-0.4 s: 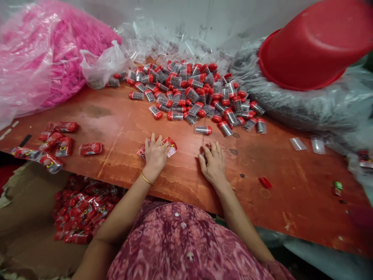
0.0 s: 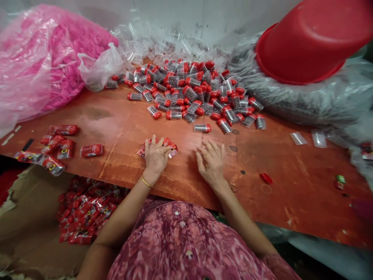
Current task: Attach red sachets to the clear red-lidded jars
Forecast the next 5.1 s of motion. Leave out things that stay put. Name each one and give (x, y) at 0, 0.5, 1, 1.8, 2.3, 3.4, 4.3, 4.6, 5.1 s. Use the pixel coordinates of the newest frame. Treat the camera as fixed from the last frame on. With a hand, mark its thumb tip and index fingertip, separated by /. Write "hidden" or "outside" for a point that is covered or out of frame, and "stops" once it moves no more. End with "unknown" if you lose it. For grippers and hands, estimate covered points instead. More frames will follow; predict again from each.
clear red-lidded jar: (210, 147) (211, 149) (211, 149) (211, 149) (210, 151) (200, 166) (184, 159) (176, 155) (171, 152)
red printed sachet sleeve: (168, 145) (176, 142) (180, 137) (186, 137) (174, 144) (183, 155) (171, 150) (167, 148) (165, 148)
left hand: (169, 149)/(171, 148) (170, 146)/(171, 141) (176, 145)/(174, 147) (184, 144)/(183, 149) (179, 143)/(174, 145) (184, 148)/(181, 157) (182, 149)/(180, 151) (185, 151)/(184, 150) (179, 150)/(182, 154)
right hand: (198, 153)/(195, 149) (177, 143)/(177, 144) (187, 141)/(185, 152) (191, 140)/(189, 151) (208, 148)/(212, 158) (205, 166)/(204, 161) (188, 160)/(189, 156) (184, 159)/(185, 156) (180, 155)/(182, 152)

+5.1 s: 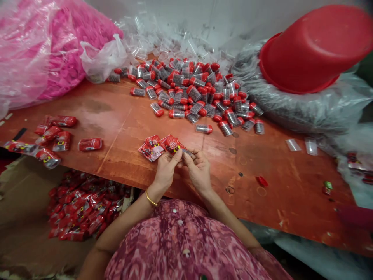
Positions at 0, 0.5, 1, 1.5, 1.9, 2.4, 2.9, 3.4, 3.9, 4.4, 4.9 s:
clear red-lidded jar: (180, 150) (162, 148) (86, 153) stops
red printed sachet sleeve: (174, 145) (158, 145) (86, 153) stops
clear red-lidded jar: (203, 129) (203, 129) (199, 138) (204, 140) (204, 140) (204, 140) (204, 139) (208, 153) (197, 166) (191, 160) (185, 155)
red printed sachet sleeve: hidden hidden (172, 145) (174, 143) (179, 138) (178, 150) (174, 144) (175, 147) (179, 153) (179, 149) (170, 148)
left hand: (184, 148)/(185, 153) (169, 149)/(171, 154) (123, 146)/(111, 133) (173, 146)/(174, 143) (176, 144)/(173, 136) (183, 148)/(179, 152) (180, 142)/(176, 148) (176, 143)/(175, 149) (181, 149)/(180, 154) (186, 151)/(179, 148) (183, 148)/(180, 147)
right hand: (183, 154)/(185, 151) (171, 155)/(174, 150) (193, 145)/(192, 141) (189, 149)/(187, 148) (181, 142)/(179, 146) (182, 150)/(183, 159) (198, 139)/(205, 143) (207, 157)/(204, 146) (205, 168)/(194, 165) (196, 160)/(192, 153) (187, 157)/(188, 151)

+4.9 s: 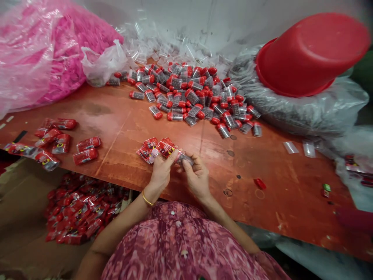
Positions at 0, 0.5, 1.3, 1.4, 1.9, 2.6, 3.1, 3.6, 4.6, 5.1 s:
clear red-lidded jar: (182, 157) (180, 155) (202, 155) (207, 155) (105, 158) (108, 151) stops
red printed sachet sleeve: (168, 150) (170, 146) (196, 151) (202, 152) (104, 158) (108, 151) stops
left hand: (180, 150)/(177, 149) (181, 152)/(182, 150) (209, 159)/(208, 162) (220, 161)/(218, 165) (113, 161)/(110, 170) (159, 113)/(147, 102) (184, 131)/(180, 117) (167, 151)/(168, 147) (177, 159)/(176, 163) (177, 161)/(173, 165)
right hand: (184, 160)/(185, 153) (182, 161)/(179, 163) (212, 166)/(207, 167) (216, 163)/(212, 168) (219, 144)/(216, 152) (179, 97)/(186, 88) (199, 125)/(204, 111) (193, 160)/(194, 153) (183, 156)/(184, 168) (178, 165)/(176, 173)

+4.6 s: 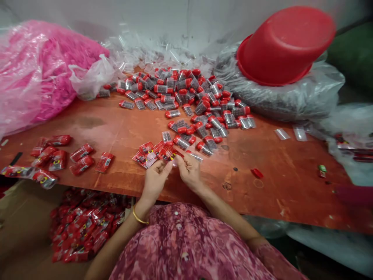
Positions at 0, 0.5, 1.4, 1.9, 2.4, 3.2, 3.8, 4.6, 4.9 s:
clear red-lidded jar: (194, 156) (194, 156) (195, 173) (187, 167) (175, 161) (178, 159) (172, 156) (94, 160) (99, 155)
red printed sachet sleeve: (171, 154) (166, 159) (171, 156) (173, 157) (165, 151) (168, 147) (168, 152) (94, 160) (99, 155)
clear red-lidded jar: (205, 149) (205, 149) (205, 149) (205, 149) (205, 149) (205, 149) (205, 149) (201, 148) (198, 153)
left hand: (172, 161)/(172, 164) (173, 162)/(170, 167) (173, 153)/(172, 160) (177, 157)/(174, 158) (175, 155)/(175, 156) (174, 154)/(183, 156) (181, 156)/(181, 158) (115, 164)/(105, 166) (143, 152)/(135, 144)
right hand: (177, 157)/(181, 169) (174, 166)/(173, 174) (200, 169)/(192, 168) (192, 167)/(185, 167) (181, 162)/(178, 161) (182, 161)/(181, 161) (179, 164)/(178, 162) (195, 149)/(198, 145) (194, 154)/(196, 146)

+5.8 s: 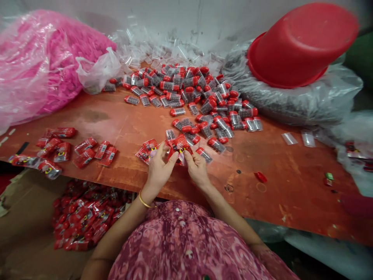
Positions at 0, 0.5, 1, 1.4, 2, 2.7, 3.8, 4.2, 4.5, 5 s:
clear red-lidded jar: (204, 155) (204, 155) (204, 155) (204, 156) (200, 167) (194, 167) (179, 155) (110, 150) (105, 148) (113, 154)
red printed sachet sleeve: (179, 148) (189, 142) (179, 148) (173, 147) (180, 154) (177, 152) (174, 151) (110, 151) (105, 148) (113, 154)
clear red-lidded jar: (216, 145) (216, 145) (216, 145) (216, 145) (216, 145) (216, 145) (216, 145) (215, 143) (205, 148) (201, 150)
left hand: (179, 153)/(175, 145) (175, 151)/(172, 146) (181, 154)/(179, 157) (177, 149)/(171, 156) (184, 152)/(179, 158) (187, 156)/(184, 157) (188, 158)/(186, 160) (123, 157)/(117, 163) (136, 149)/(127, 146) (174, 151)/(175, 150)
right hand: (182, 152)/(182, 162) (192, 147)/(192, 158) (187, 150)/(184, 157) (198, 161)/(203, 151) (207, 169)/(201, 168) (200, 167)/(195, 167) (186, 163)/(189, 165) (211, 146)/(215, 140) (204, 153)/(207, 145) (198, 152)/(198, 145)

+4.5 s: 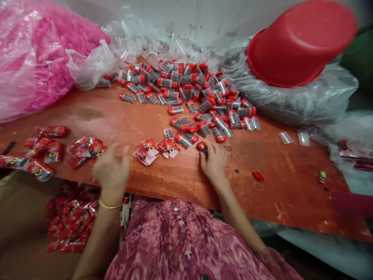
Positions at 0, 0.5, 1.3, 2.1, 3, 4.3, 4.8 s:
clear red-lidded jar: (99, 149) (106, 154) stops
red printed sachet sleeve: (99, 149) (106, 154) stops
clear red-lidded jar: (204, 148) (200, 150) (201, 149) (195, 168) (183, 160) (150, 151) (109, 142)
red printed sachet sleeve: (168, 149) (169, 147) (174, 153) (177, 156) (174, 152) (149, 149) (109, 142)
clear red-lidded jar: (183, 140) (183, 140) (183, 140) (183, 140) (183, 140) (183, 140) (188, 151)
left hand: (133, 149)/(124, 146) (172, 151)/(173, 150) (181, 154)/(177, 156) (182, 156)/(176, 161) (187, 157)/(183, 157) (158, 156)/(159, 158) (146, 149)/(139, 140)
right hand: (202, 152)/(205, 144) (196, 152)/(197, 145) (185, 155)/(180, 162) (201, 168)/(193, 169) (191, 162)/(185, 160) (170, 155)/(172, 152) (189, 156)/(188, 147)

